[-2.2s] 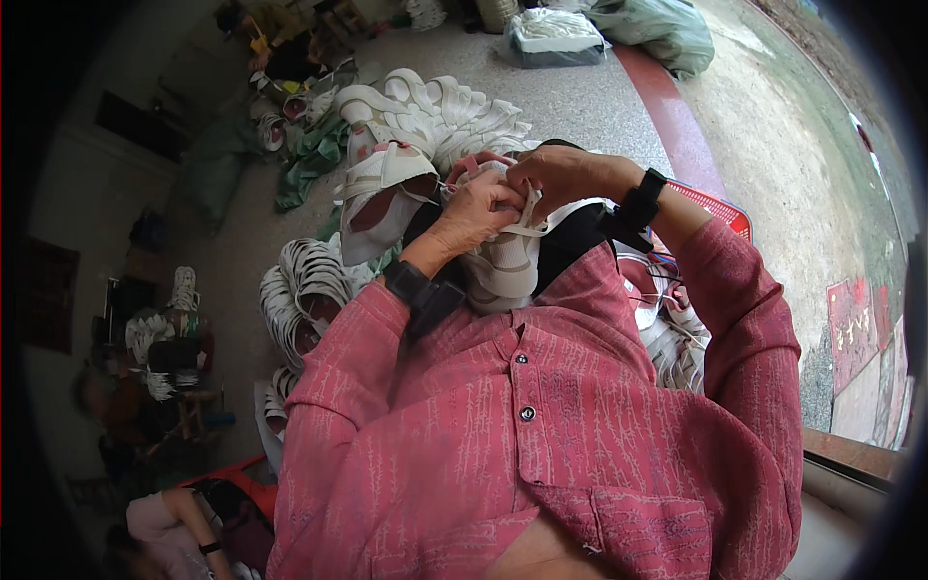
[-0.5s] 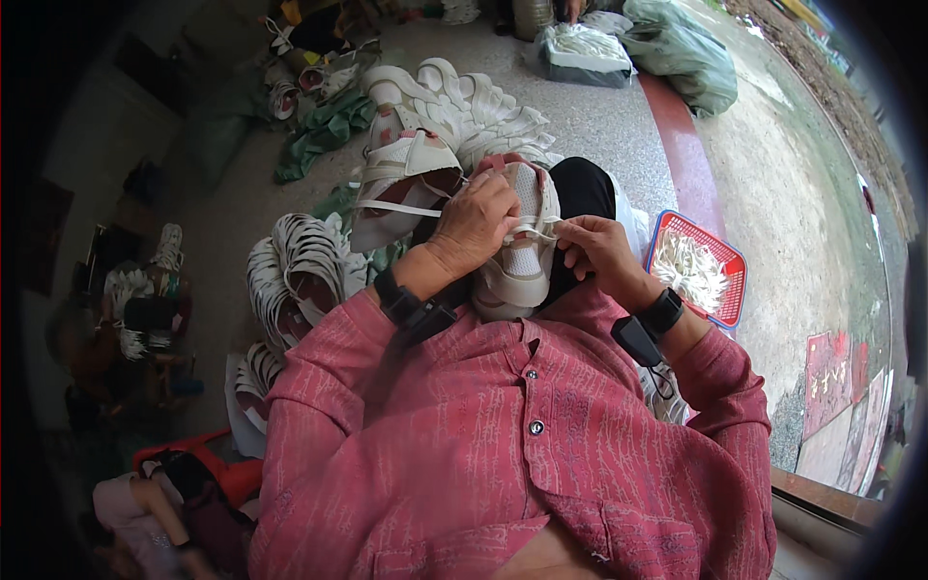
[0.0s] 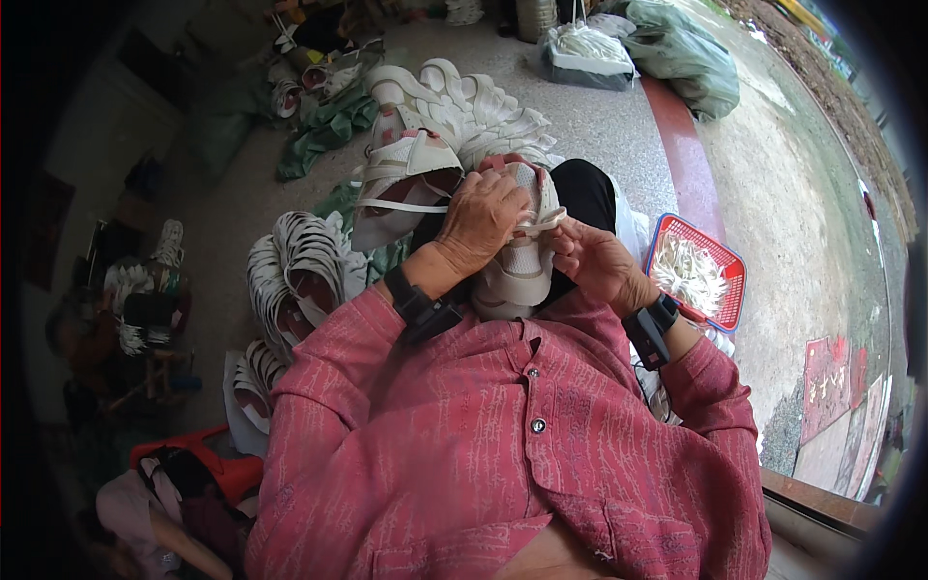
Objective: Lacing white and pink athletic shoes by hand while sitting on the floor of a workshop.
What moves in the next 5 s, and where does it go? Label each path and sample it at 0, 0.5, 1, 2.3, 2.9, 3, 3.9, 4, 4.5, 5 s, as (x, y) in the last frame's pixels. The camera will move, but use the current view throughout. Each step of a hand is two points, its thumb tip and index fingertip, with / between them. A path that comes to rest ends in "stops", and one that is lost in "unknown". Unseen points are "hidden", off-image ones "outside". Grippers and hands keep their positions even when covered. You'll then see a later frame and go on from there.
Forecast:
white flat shoelace: (536, 225) (507, 219) (494, 210) (495, 246) (495, 246) (495, 246) (485, 237) (474, 233) (491, 234) (511, 232)
white and pink shoe upper: (406, 177) (406, 177) (406, 177) (447, 145) (416, 162) (418, 160) (420, 168) stops
left hand: (527, 214)/(521, 202) (506, 191)/(492, 208) (444, 156)/(438, 136) (497, 143)/(516, 160) (364, 168)/(395, 182) (393, 142)/(424, 157) (456, 210)/(452, 216) (445, 189)/(451, 194) (398, 197)/(403, 193) (452, 246)/(450, 237)
right hand: (571, 218)/(560, 214) (531, 189)/(530, 167) (530, 190)/(527, 171) (520, 168)/(518, 159) (521, 170)/(513, 166) (520, 172)/(513, 167) (503, 170)/(505, 161) (487, 188)/(499, 174) (528, 150)/(518, 153) (712, 193)/(701, 189)

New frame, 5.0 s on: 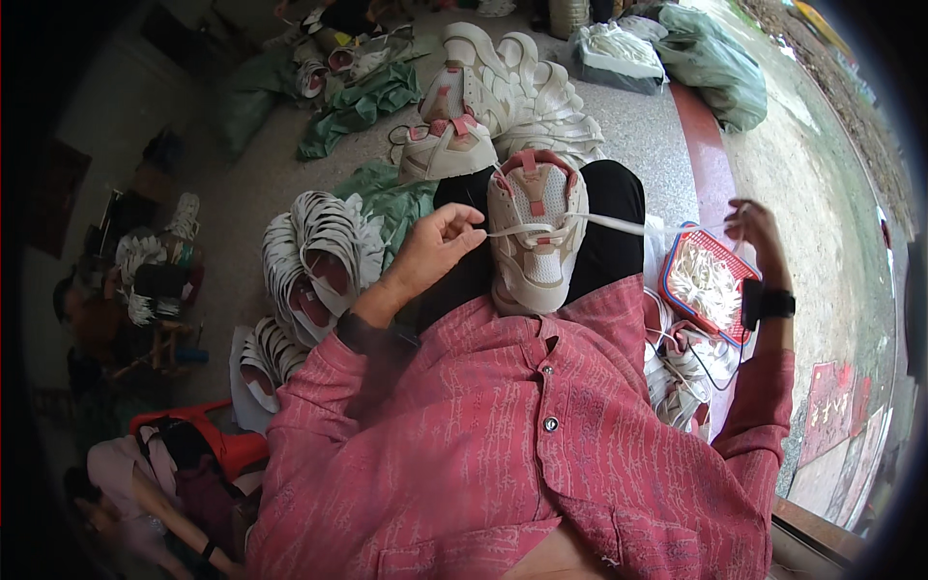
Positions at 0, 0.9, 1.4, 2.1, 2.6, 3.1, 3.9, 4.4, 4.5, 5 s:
white flat shoelace: (539, 226) (545, 220) (542, 220) (531, 231) (495, 235) (526, 225) (523, 223) (495, 225) (495, 226) (494, 233)
left hand: (481, 235)/(479, 225) (562, 186)/(551, 175) (557, 184)/(560, 165) (543, 288)/(562, 280) (548, 297)/(555, 294) (492, 237)/(501, 239) (472, 195)/(490, 207) (264, 255)/(271, 246) (249, 263)/(255, 251) (211, 269)/(216, 251)
right hand: (741, 209)/(730, 203) (578, 186)/(571, 173) (579, 192)/(589, 199) (571, 211)/(571, 178) (508, 234)/(519, 246) (564, 189)/(573, 164) (583, 201)/(579, 178) (591, 193)/(606, 191) (587, 215)/(598, 226) (581, 267)/(581, 262)

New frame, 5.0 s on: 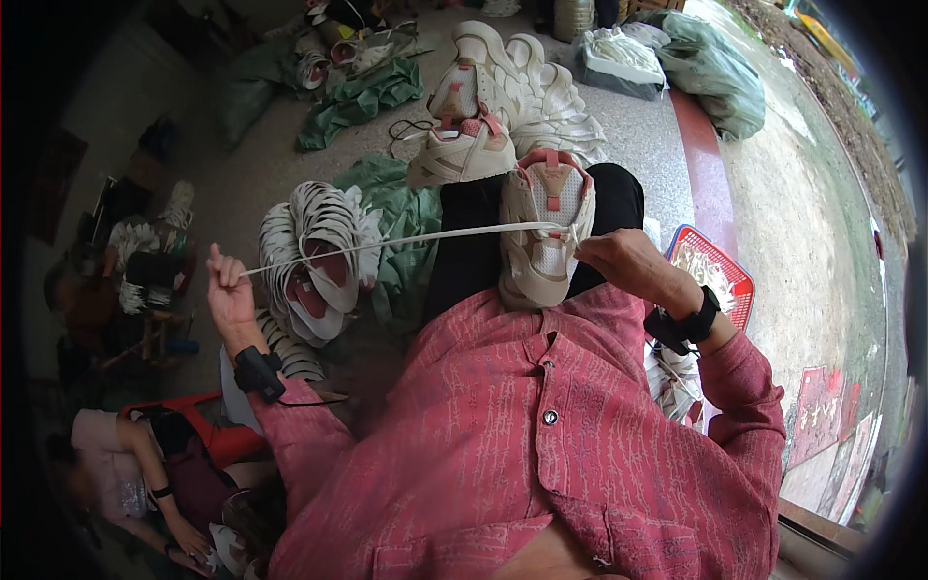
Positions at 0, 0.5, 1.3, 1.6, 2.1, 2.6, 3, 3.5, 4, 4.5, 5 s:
white flat shoelace: (500, 228) (497, 228) (523, 248) (525, 246) (525, 248) (530, 235) (529, 237) (571, 230) (575, 224) (625, 207) (566, 211)
left hand: (209, 259)/(215, 241) (255, 196)/(277, 189) (521, 227)/(519, 229) (519, 224)/(515, 230) (530, 219)/(524, 227) (519, 229)/(525, 204) (521, 231)/(515, 211) (551, 237)/(536, 221) (546, 251)/(549, 238) (589, 256)/(613, 235) (461, 113)/(474, 152)
right hand: (585, 262)/(584, 257) (575, 234)/(570, 217) (550, 251)/(548, 242) (548, 257)/(539, 241) (545, 262)/(540, 246) (552, 208)/(545, 201) (540, 219)/(538, 212) (682, 109)/(680, 106) (779, 137)/(780, 126) (804, 191)/(797, 184) (793, 218)/(789, 206)

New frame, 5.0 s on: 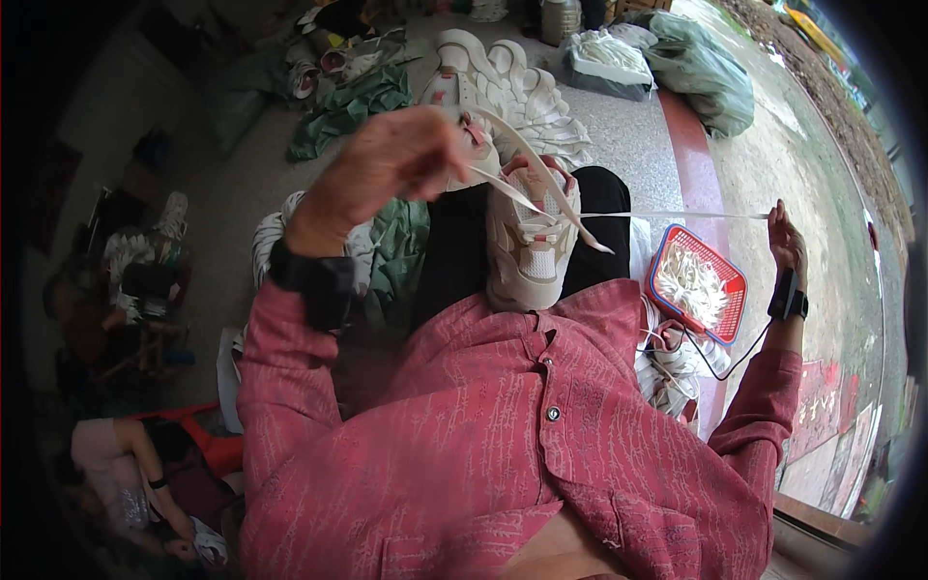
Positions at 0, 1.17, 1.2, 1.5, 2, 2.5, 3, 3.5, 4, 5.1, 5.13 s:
white flat shoelace: (551, 215) (567, 263) (566, 258) (547, 226) (532, 217) (556, 225) (562, 232) (563, 235) (564, 241) (539, 229) (540, 229)
left hand: (438, 123)/(452, 161) (544, 217)/(537, 211) (544, 213)/(535, 210) (415, 103)/(415, 159) (307, 243)/(310, 248) (559, 205)/(560, 201) (559, 221)/(564, 218) (558, 221)/(564, 218) (553, 226)/(558, 220) (522, 194)/(525, 187) (535, 201)/(539, 194)

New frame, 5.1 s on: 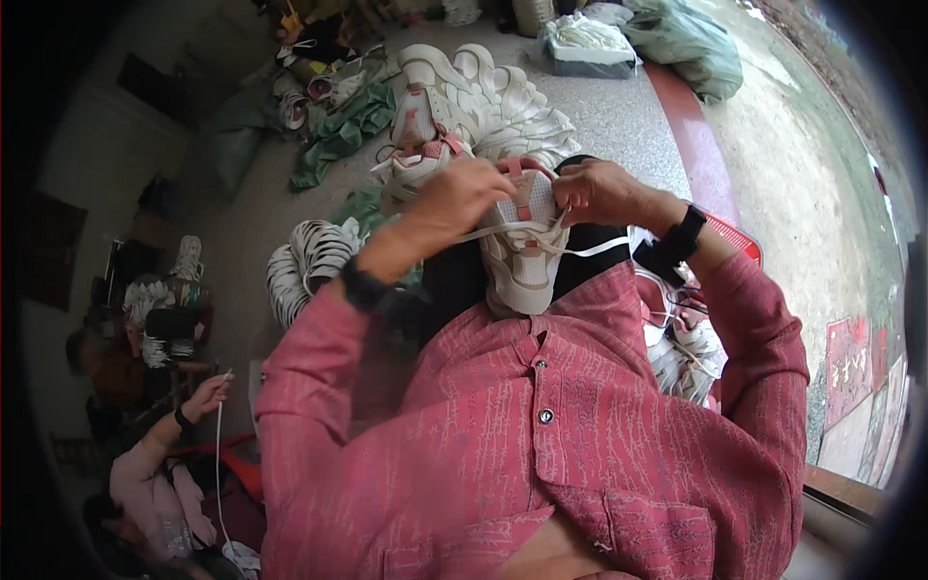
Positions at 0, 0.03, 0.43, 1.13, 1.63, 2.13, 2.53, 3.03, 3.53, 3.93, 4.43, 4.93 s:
white flat shoelace: (529, 229) (530, 229) (548, 241) (504, 224) (488, 219) (487, 224) (483, 233) (520, 227) (514, 233) (518, 234) (506, 240) (516, 227)
left hand: (503, 199)/(505, 191) (517, 203)/(521, 195) (536, 206)/(537, 201) (450, 264)/(459, 267) (420, 218)/(441, 211) (262, 272)/(270, 262) (239, 287)/(245, 267) (445, 223)/(453, 235) (493, 227)/(489, 225) (500, 219)/(494, 224) (490, 227)/(496, 201) (498, 236)/(489, 210)
right hand: (570, 222)/(572, 203) (571, 223)/(573, 205) (571, 224)/(577, 209) (552, 200)/(549, 190) (533, 205)/(531, 199) (529, 191)/(526, 178) (533, 199)/(535, 202) (738, 171)/(742, 156) (523, 216)/(516, 209) (517, 222)/(515, 217) (519, 227)/(517, 221) (553, 179)/(552, 173)

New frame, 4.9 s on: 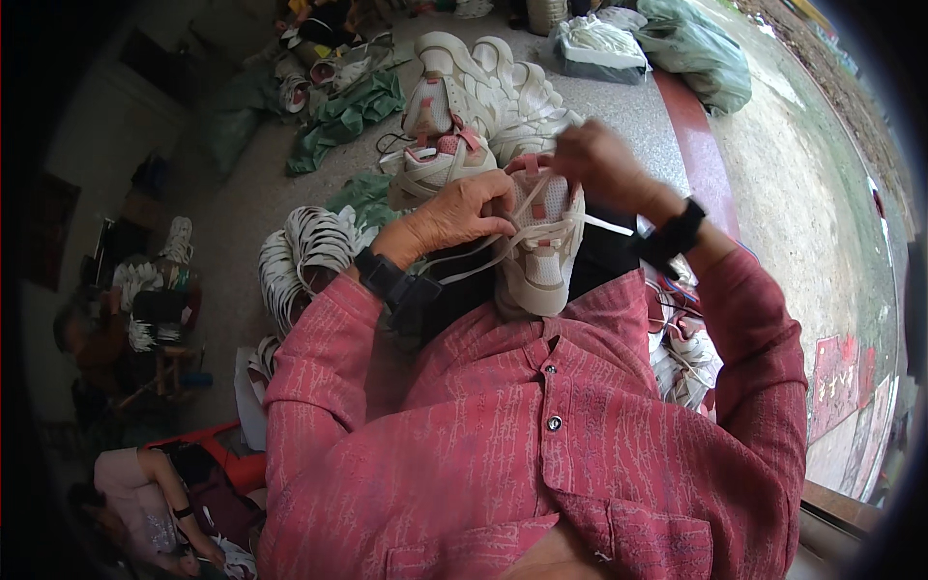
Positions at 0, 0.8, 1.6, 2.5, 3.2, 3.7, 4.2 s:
white flat shoelace: (529, 228) (574, 215) (578, 211) (554, 212) (542, 218) (564, 223) (553, 235)
left hand: (512, 235)/(504, 208) (532, 243)/(541, 225) (605, 158)/(613, 144) (319, 134)/(343, 120) (468, 220)/(471, 203) (563, 216)/(556, 207) (549, 208)/(544, 207)
right hand: (569, 182)/(568, 175) (804, 138)/(806, 139) (876, 227)/(874, 181) (845, 192)/(838, 172) (588, 215)/(583, 220) (590, 201)/(585, 214) (593, 245)/(597, 254)

